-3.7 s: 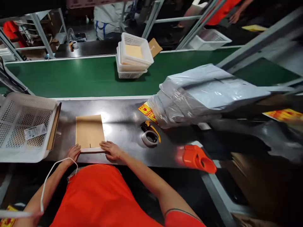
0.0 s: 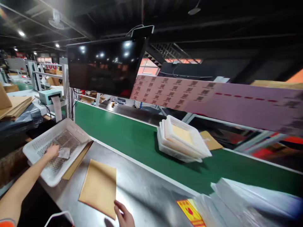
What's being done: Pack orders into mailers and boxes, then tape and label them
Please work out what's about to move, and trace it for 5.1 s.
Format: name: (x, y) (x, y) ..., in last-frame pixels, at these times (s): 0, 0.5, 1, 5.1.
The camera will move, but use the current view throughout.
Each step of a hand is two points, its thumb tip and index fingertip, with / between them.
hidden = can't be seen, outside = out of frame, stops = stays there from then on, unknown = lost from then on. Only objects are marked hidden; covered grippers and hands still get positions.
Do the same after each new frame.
brown padded mailer: (99, 187) (101, 179) stops
white shipping label: (63, 153) (95, 199) (101, 213) (96, 220)
left hand: (56, 150)/(58, 149) (101, 194)/(102, 176) (105, 194)/(102, 198) (104, 203)/(102, 208)
right hand: (114, 205)/(111, 203) (102, 188)/(99, 190) (107, 201)/(106, 191) (104, 205)/(101, 203)

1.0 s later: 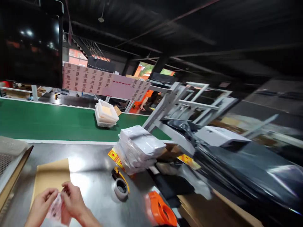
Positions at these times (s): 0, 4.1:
white shipping label: (58, 209) (51, 223)
left hand: (57, 191)/(57, 195) (56, 201)/(56, 206)
right hand: (61, 195)/(59, 186) (57, 203)/(55, 203)

